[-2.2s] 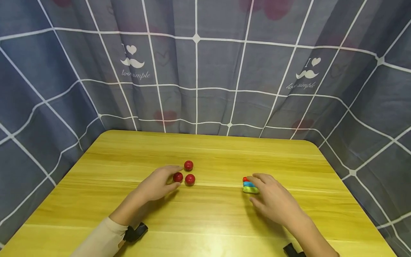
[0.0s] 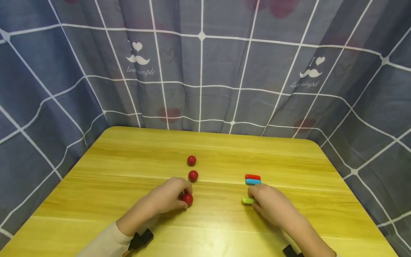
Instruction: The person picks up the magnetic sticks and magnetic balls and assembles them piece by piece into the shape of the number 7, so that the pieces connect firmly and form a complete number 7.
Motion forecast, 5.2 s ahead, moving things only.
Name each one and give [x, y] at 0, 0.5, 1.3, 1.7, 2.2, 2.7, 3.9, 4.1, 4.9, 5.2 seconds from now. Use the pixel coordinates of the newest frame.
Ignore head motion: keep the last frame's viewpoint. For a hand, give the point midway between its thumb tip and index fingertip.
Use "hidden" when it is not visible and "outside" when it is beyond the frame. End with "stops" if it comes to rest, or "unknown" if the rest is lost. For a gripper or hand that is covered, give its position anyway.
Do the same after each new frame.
red magnetic ball: [187, 200] [189, 203] [192, 205] [192, 205] [193, 205] [194, 208] [191, 209] stops
lime green magnetic stick: [248, 201] [243, 204] [233, 207] [225, 207] [216, 208] [210, 209] [205, 209] stops
left hand: [187, 204] [189, 207] [191, 210] [190, 210] [192, 211] [193, 213] [189, 215] stops
right hand: [253, 204] [249, 208] [237, 211] [230, 210] [221, 212] [214, 213] [210, 194] [207, 188] [192, 176] [191, 180]

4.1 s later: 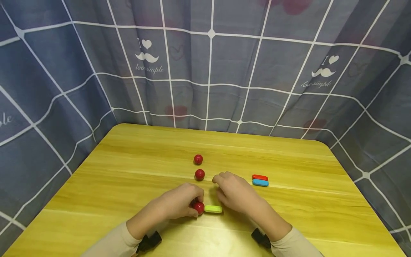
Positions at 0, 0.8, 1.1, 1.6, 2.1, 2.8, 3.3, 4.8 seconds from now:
red magnetic ball: [200, 175] [200, 175] [199, 176] [207, 184] [217, 194] [227, 204] [230, 209] [228, 208]
right hand: [215, 188] [200, 175] [198, 179] [207, 187] [216, 198] [226, 209] [229, 214] [257, 186]

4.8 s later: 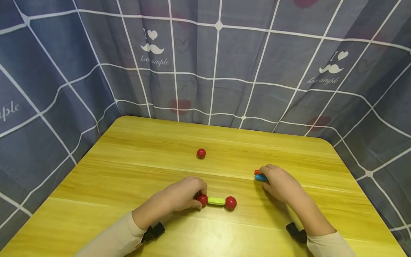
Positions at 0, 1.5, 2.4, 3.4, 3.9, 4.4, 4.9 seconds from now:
blue magnetic stick: [261, 178] [252, 203] [240, 218] [224, 216] stops
right hand: [260, 181] [252, 207] [238, 224] [233, 221] [236, 217] [248, 194] [262, 176]

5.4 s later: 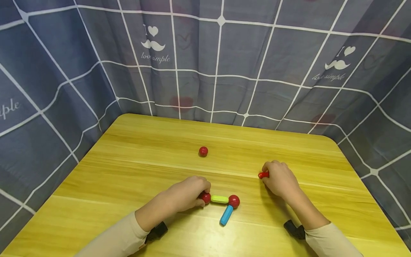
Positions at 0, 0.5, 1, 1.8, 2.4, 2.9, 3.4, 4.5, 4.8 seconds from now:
red magnetic stick: [264, 175] [263, 183] [258, 195] [243, 235] [231, 241] [223, 240] [215, 234] [216, 237] [220, 232]
left hand: [204, 205] [203, 206] [203, 206] [203, 205] [203, 205] [203, 205] [203, 205] [217, 228] [216, 237]
right hand: [264, 177] [264, 187] [258, 201] [240, 238] [232, 249] [225, 247] [223, 247] [228, 213] [222, 224]

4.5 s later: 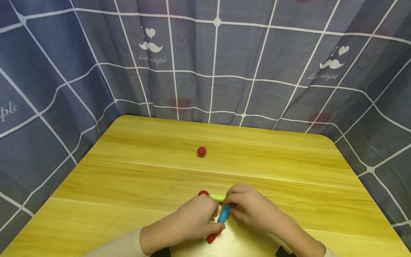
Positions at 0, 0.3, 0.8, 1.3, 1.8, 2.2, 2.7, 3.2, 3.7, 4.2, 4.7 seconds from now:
red magnetic ball: [204, 195] [204, 195] [204, 195] [204, 195] [204, 195] [204, 195] [204, 195] [204, 195] [209, 191] stops
lime green magnetic stick: [218, 198] [218, 198] [218, 198] [218, 198] [218, 198] [218, 198] [218, 198] [218, 198] [221, 193] stops
red magnetic stick: [214, 235] [217, 230] [214, 225] [215, 224] [214, 225] [215, 225] [213, 223] [214, 223] [219, 220] [223, 223] [223, 223]
left hand: [215, 227] [214, 236] [208, 233] [209, 232] [209, 230] [213, 220] [211, 226] [214, 225] [215, 226] [220, 218] [210, 173]
right hand: [226, 212] [220, 223] [221, 223] [221, 223] [223, 223] [222, 223] [224, 223] [224, 221] [224, 217] [227, 216] [227, 215]

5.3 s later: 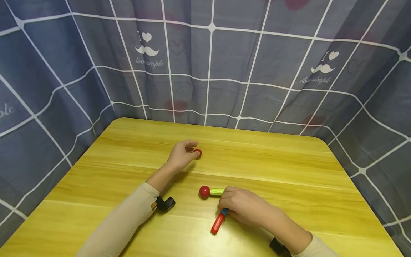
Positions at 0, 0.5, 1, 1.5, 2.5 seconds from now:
red magnetic ball: [197, 153] [197, 154] [196, 160] [200, 175] [208, 216]
left hand: [197, 149] [198, 155] [198, 161] [201, 175] [208, 219]

